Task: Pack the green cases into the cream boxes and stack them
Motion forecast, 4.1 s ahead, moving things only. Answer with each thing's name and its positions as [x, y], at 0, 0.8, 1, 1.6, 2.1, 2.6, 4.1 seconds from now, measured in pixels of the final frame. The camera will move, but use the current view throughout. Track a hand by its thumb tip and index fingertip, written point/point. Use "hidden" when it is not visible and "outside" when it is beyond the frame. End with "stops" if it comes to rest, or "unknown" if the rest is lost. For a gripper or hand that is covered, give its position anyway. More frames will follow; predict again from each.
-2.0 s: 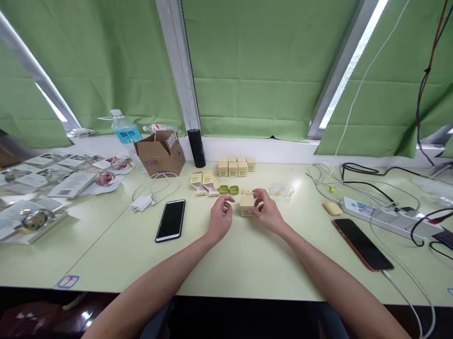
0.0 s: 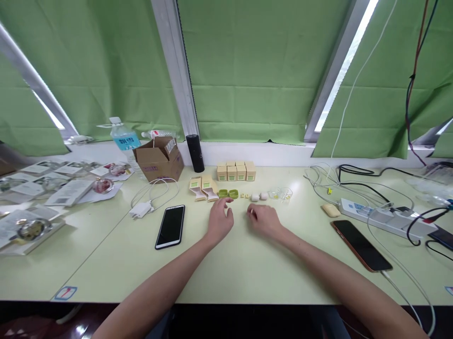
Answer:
green case: [234, 194] [233, 194] [232, 202] [233, 203] [234, 204] [233, 202] [245, 215]
small yellow piece: [246, 196] [246, 196] [246, 196] [244, 196] [251, 208] [248, 211] [247, 214]
left hand: [228, 209]/[233, 202] [234, 200]/[234, 192] [234, 209]/[233, 197] [237, 211]/[233, 199] [238, 212]/[235, 199] [238, 209]/[235, 193] [244, 219]/[249, 208]
right hand: [252, 212]/[249, 213] [245, 224]/[245, 226] [250, 215]/[249, 218] [250, 196]/[248, 198] [252, 205]/[252, 209] [251, 204]/[252, 207] [252, 213]/[246, 215]

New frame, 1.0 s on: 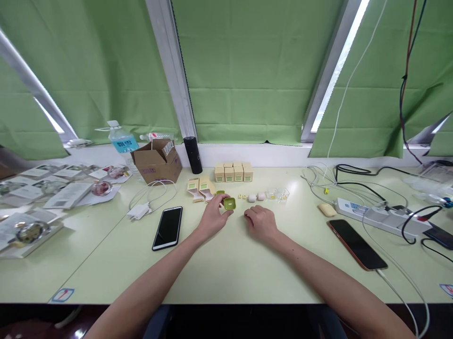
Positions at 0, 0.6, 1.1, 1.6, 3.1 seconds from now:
green case: [229, 203] [230, 204] [230, 205] [230, 203] [241, 215]
small yellow piece: [244, 197] [242, 197] [248, 209] [245, 212] [243, 214]
left hand: [231, 210]/[230, 199] [234, 212]/[230, 200] [235, 213]/[232, 200] [235, 210]/[232, 194] [241, 219]/[246, 209]
right hand: [248, 216]/[246, 219] [248, 197]/[245, 199] [249, 206]/[249, 210] [248, 205]/[249, 208] [248, 214]/[242, 215]

